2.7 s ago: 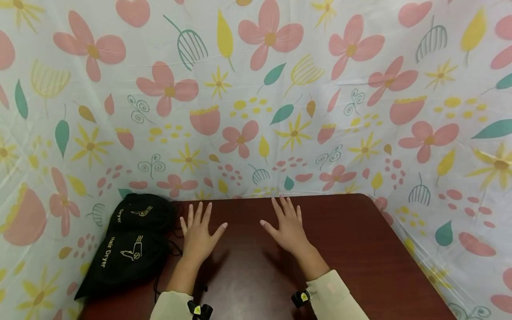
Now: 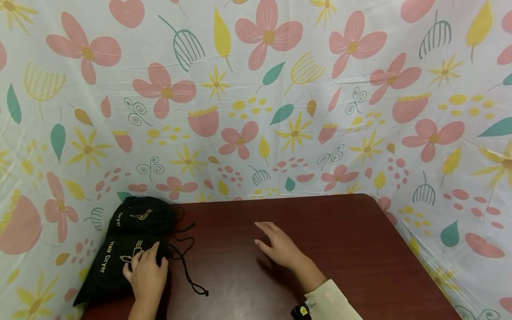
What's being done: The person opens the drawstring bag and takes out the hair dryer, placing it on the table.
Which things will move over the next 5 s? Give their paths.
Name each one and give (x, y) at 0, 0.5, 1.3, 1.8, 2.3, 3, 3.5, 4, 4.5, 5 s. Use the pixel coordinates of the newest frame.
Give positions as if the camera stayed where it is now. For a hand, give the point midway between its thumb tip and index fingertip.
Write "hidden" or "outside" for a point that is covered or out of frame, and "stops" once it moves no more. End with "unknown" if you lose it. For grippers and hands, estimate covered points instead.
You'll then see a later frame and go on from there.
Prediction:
black drawstring hair dryer bag: (122, 263) (123, 262) (127, 262) (133, 263) (139, 264) (147, 265) (154, 265) (158, 265) (164, 264) (169, 264)
left hand: (169, 250) (171, 251) (175, 253) (180, 255) (186, 258) (194, 262) (200, 265) (205, 267) (211, 268) (216, 269)
right hand: (263, 232) (259, 233) (248, 236) (244, 237) (241, 239) (234, 247) (227, 252) (222, 257) (218, 259) (218, 261)

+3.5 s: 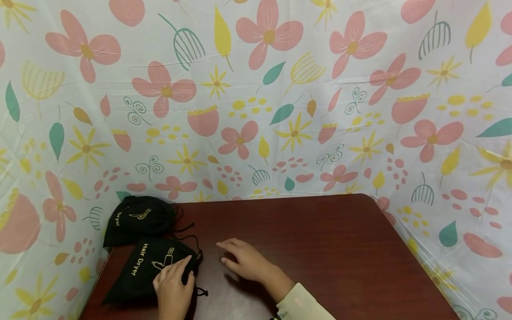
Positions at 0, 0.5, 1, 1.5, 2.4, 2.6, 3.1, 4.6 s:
black drawstring hair dryer bag: (153, 265) (157, 265) (163, 264) (169, 264) (172, 262) (172, 262) (173, 262) (184, 255)
left hand: (200, 265) (205, 267) (210, 268) (215, 269) (216, 268) (216, 269) (210, 270) (216, 270)
right hand: (227, 252) (221, 257) (217, 259) (217, 261) (219, 265) (220, 264) (222, 259) (230, 257)

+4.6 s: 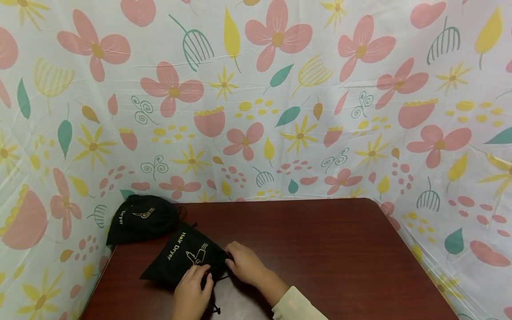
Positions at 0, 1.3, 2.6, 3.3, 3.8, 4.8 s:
black drawstring hair dryer bag: (187, 255) (201, 247) (215, 239) (220, 237) (226, 236) (229, 228)
left hand: (219, 271) (228, 265) (235, 260) (239, 259) (240, 260) (239, 250)
right hand: (233, 258) (242, 258) (249, 256) (253, 256) (254, 261) (253, 249)

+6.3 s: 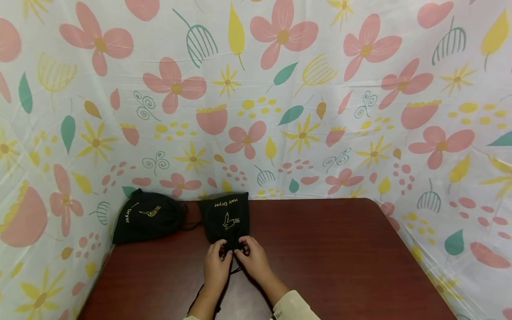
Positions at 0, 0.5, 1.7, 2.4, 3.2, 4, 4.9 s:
right hand: (245, 246) (245, 246) (247, 247) (249, 246) (252, 244) stops

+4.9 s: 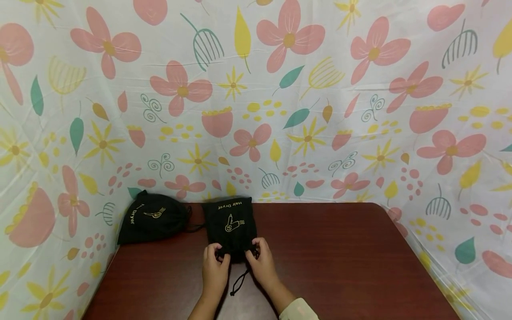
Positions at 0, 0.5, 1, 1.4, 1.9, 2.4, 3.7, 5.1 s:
left hand: (232, 251) (231, 249) (230, 249) (228, 249) (226, 250) (228, 251) (221, 251) (219, 254)
right hand: (257, 248) (260, 246) (261, 245) (263, 242) (265, 242) (263, 244) (269, 243) (271, 243)

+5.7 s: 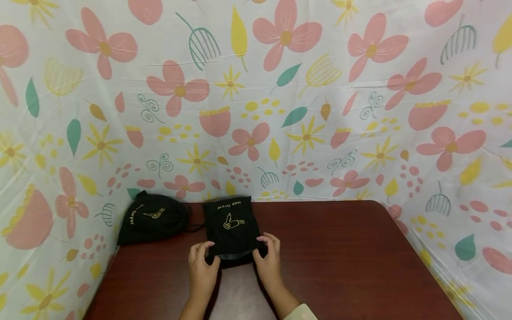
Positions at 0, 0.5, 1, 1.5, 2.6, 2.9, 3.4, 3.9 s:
left hand: (224, 251) (227, 245) (227, 243) (229, 245) (233, 248) (233, 248) (234, 250) (236, 252)
right hand: (265, 245) (258, 236) (249, 249) (241, 253) (243, 244) stops

